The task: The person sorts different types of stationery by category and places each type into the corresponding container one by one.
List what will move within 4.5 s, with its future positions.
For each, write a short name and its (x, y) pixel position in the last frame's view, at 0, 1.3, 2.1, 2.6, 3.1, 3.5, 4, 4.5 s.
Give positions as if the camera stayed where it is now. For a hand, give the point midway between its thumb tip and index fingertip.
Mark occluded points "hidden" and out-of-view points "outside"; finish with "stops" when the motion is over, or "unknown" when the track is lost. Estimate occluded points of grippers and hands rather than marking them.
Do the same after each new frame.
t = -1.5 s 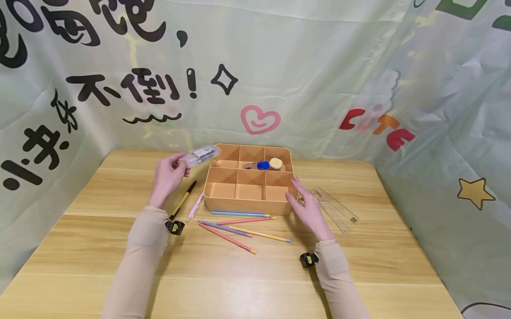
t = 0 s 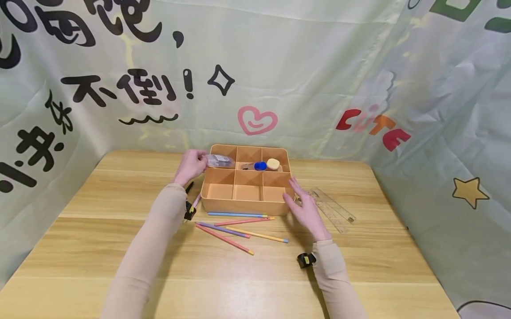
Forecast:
left hand: (209, 156) (212, 157) (210, 155) (205, 166) (207, 181) stops

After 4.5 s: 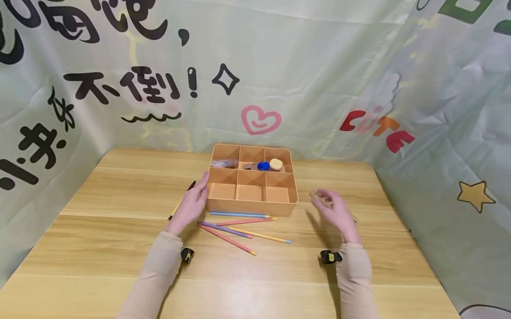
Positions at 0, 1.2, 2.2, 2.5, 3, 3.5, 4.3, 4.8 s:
short clear stencil ruler: (323, 206) (329, 211) (329, 210) (329, 209) (333, 195) (337, 181) (318, 179) (316, 183)
right hand: (320, 196) (342, 220) (342, 221) (341, 223) (347, 203) (352, 189) (332, 185) (329, 185)

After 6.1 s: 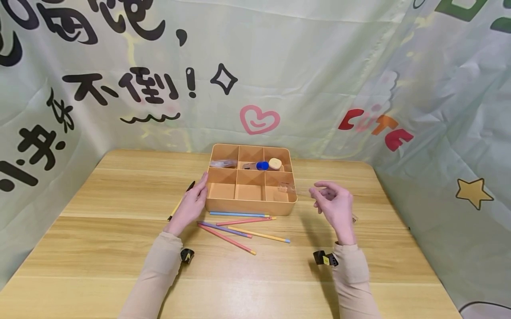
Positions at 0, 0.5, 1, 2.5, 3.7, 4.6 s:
short clear stencil ruler: (303, 190) (298, 193) (293, 195) (287, 196) stops
right hand: (316, 187) (311, 189) (306, 191) (295, 197) (312, 184) (327, 184)

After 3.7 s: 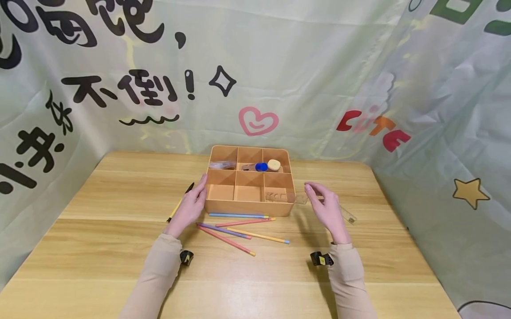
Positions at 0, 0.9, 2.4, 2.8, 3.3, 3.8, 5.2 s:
long clear straight ruler: (344, 212) (344, 212) (333, 205) (333, 205) (332, 204) (332, 198) (329, 205)
right hand: (310, 185) (326, 185) (344, 209) (344, 210) (344, 210) (345, 210) (341, 212)

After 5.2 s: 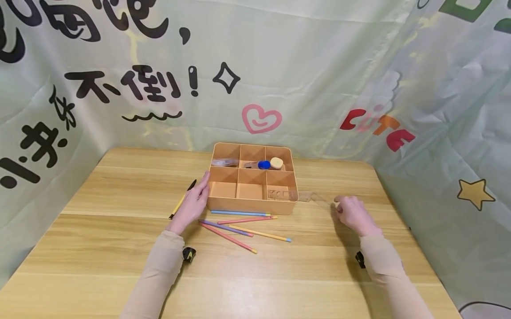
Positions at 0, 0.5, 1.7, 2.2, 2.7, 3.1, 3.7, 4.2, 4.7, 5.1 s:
long clear straight ruler: (332, 204) (323, 211) (319, 218) (317, 219) (316, 219) (316, 219) (320, 221) (320, 221) (320, 225) (315, 229)
left hand: (212, 178) (212, 179) (212, 178) (212, 178) (212, 178) (212, 179) (272, 209) (293, 229) (303, 233) (295, 224)
right hand: (343, 211) (334, 219) (328, 222) (325, 222) (323, 223) (322, 223) (343, 229) (343, 230) (342, 234) (335, 235)

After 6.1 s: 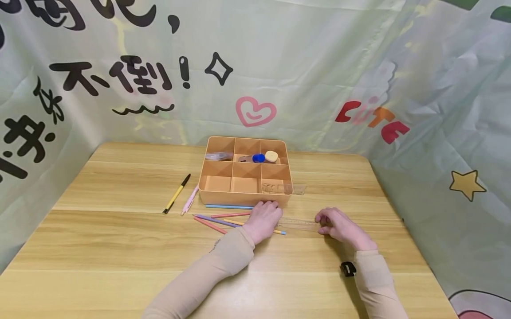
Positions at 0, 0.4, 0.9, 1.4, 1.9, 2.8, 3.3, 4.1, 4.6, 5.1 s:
long clear straight ruler: (305, 225) (305, 225) (305, 225) (304, 225) (304, 224) (304, 222) (306, 220) (318, 213) (324, 204) (331, 187)
left hand: (279, 221) (279, 220) (277, 223) (278, 221) (279, 223) (276, 224) (278, 224) (249, 192) (236, 185) (226, 181)
right hand: (322, 228) (322, 227) (324, 228) (326, 228) (328, 229) (332, 226) (337, 222) (350, 216) (358, 207) (365, 192)

